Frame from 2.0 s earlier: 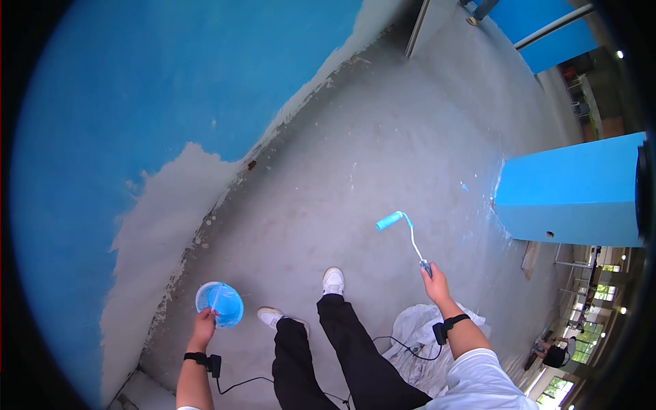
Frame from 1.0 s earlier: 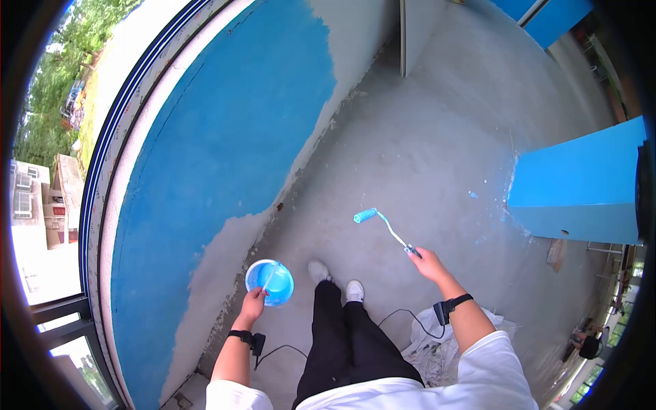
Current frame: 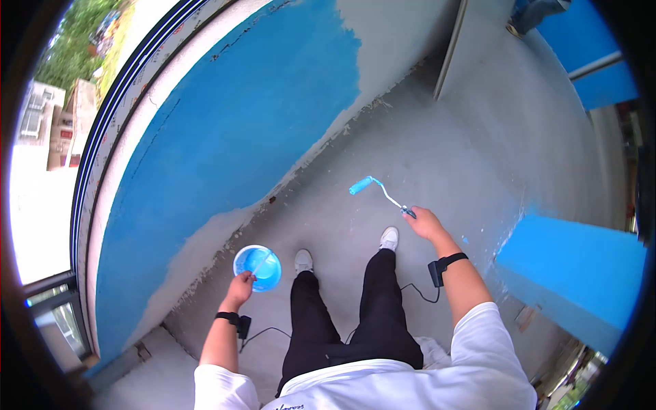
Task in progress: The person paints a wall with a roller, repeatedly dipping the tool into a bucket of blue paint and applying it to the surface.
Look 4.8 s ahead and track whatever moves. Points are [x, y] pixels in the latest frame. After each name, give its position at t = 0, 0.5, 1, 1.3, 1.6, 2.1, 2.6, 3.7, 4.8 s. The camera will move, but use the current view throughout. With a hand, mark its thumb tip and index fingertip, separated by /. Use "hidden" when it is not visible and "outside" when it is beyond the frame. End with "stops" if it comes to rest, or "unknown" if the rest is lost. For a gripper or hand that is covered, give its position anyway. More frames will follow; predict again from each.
small blue paint roller: [383, 190] [428, 183] [430, 183] [415, 153] [391, 129] [362, 138] [317, 159] [302, 165] [333, 136]
small white bucket of blue paint: [257, 269] [299, 273] [314, 283] [317, 283] [324, 272] [345, 222] [338, 202] [336, 196] hidden
left hand: [252, 276]/[254, 279] [294, 284]/[293, 286] [323, 283]/[320, 286] [329, 288]/[326, 290] [338, 276]/[334, 279] [353, 231]/[350, 232] [347, 206]/[343, 207] [344, 195]/[338, 199] unknown
right hand: [405, 215]/[412, 216] [453, 202]/[459, 202] [457, 198]/[467, 193] [443, 170]/[453, 167] [416, 145]/[425, 146] [390, 147]/[395, 144] [346, 155]/[345, 149] [328, 161]/[328, 155] [359, 140]/[362, 136]

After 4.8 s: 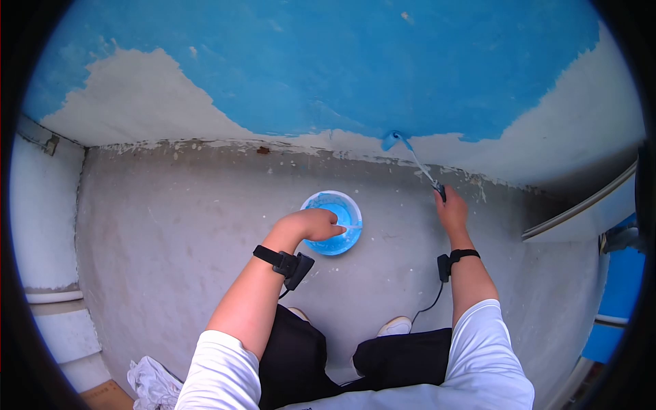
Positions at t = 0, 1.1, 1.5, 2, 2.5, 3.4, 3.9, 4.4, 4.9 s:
small blue paint roller: [412, 154] [375, 133] [420, 154] [431, 156] [433, 142] [462, 161] [467, 162] [475, 161] [476, 169]
right hand: [436, 192]/[444, 191] [404, 169]/[413, 169] [440, 193]/[446, 196] [448, 197]/[454, 200] [449, 181]/[455, 183] [465, 202]/[469, 205] [465, 202]/[466, 209] [469, 199]/[467, 213] [471, 205]/[469, 218]

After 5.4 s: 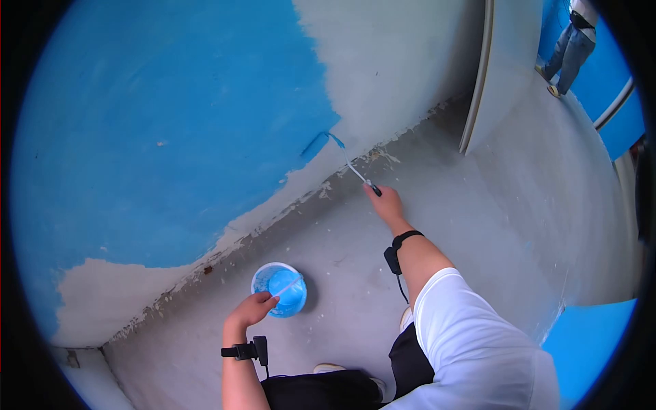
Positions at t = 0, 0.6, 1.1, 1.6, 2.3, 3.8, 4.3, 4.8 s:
small blue paint roller: [344, 153] [349, 155] [335, 151] [347, 155] [362, 146] [360, 141] [363, 140] [362, 153]
small white bucket of blue paint: [279, 289] [278, 289] [278, 289] [276, 289] [263, 292] [241, 299] stops
left hand: [277, 298]/[273, 305] [276, 298]/[273, 304] [277, 298]/[273, 305] [276, 298]/[272, 304] [252, 291]/[252, 300] [233, 294]/[237, 301] [228, 291]/[230, 293] [226, 291]/[225, 291]
right hand: [364, 186]/[374, 199] [367, 185]/[375, 195] [358, 185]/[369, 191] [367, 186]/[378, 193] [375, 181]/[383, 196] [372, 174]/[376, 194] [375, 176]/[379, 194] [377, 183]/[384, 200]

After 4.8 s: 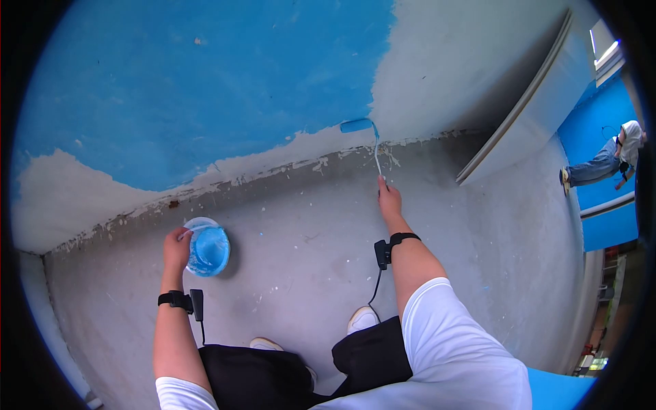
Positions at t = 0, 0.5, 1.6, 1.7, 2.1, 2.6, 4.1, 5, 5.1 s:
small blue paint roller: [376, 143] [379, 126] [378, 140] [379, 140] [377, 130] [313, 140] [312, 149] stops
right hand: [380, 176]/[379, 196] [376, 166]/[371, 186] [381, 174]/[380, 195] [381, 175]/[382, 194] [378, 170]/[382, 180] [343, 172]/[357, 176] stops

